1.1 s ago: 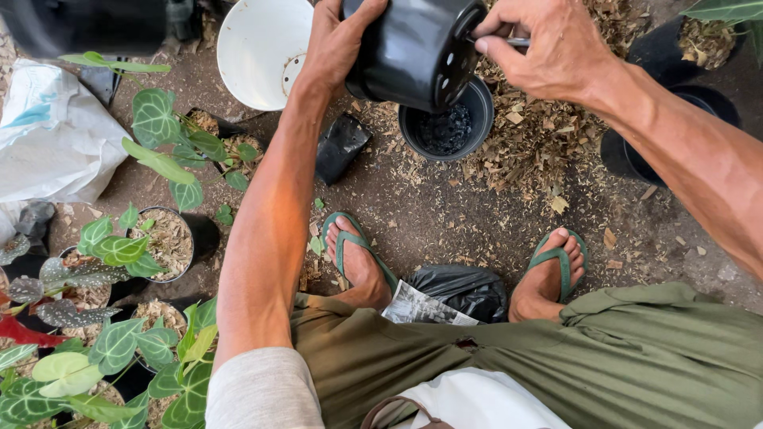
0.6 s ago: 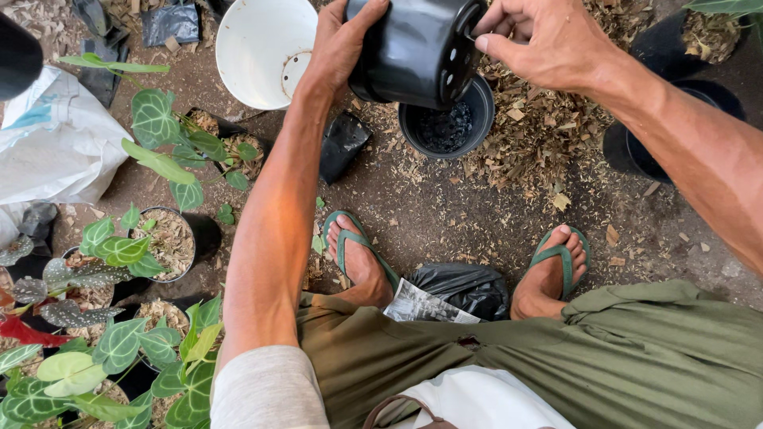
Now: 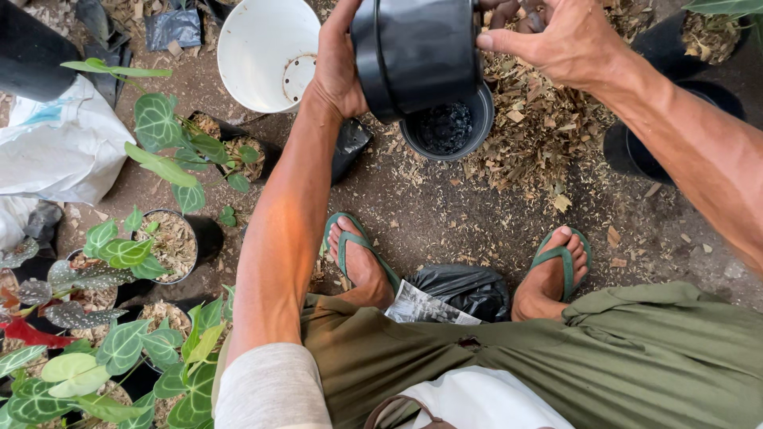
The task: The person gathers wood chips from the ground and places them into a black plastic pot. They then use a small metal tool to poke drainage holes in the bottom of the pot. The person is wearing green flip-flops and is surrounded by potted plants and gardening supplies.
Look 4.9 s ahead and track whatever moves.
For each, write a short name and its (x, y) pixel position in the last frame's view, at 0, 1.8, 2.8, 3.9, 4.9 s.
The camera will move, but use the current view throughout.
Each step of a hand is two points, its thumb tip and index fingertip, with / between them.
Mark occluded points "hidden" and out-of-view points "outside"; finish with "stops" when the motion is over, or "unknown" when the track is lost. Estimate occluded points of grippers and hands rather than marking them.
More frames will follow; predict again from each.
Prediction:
small metal tool: (532, 20) hidden (486, 13) (518, 21) (518, 66)
left hand: outside/(424, 7) outside/(377, 17) outside/(364, 15) (394, 3)/outside (395, 14)/(399, 15)

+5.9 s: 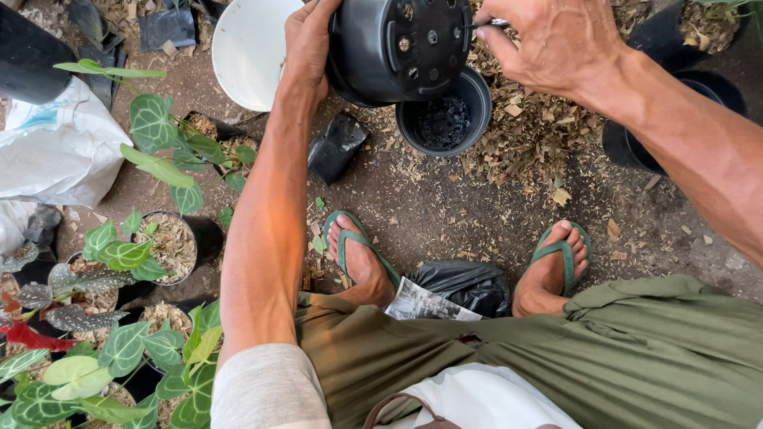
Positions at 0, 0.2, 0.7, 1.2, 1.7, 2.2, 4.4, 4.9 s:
black plastic pot with drainage holes: (397, 48) (399, 48) (399, 51) (399, 53) (406, 52) (409, 53) (520, 34) hidden
small metal tool: (495, 23) (478, 26) (489, 9) (492, 15) (501, 31) (509, 45) hidden hidden
left hand: outside outside outside/(356, 0) outside/(351, 6) outside outside/(358, 3) (462, 10)/(447, 11) outside/(417, 15)
right hand: (484, 32)/(493, 25) (485, 28)/(493, 28) (496, 21)/(495, 29) (495, 25)/(500, 33) (501, 29)/(498, 31) (489, 50)/(489, 48) unknown

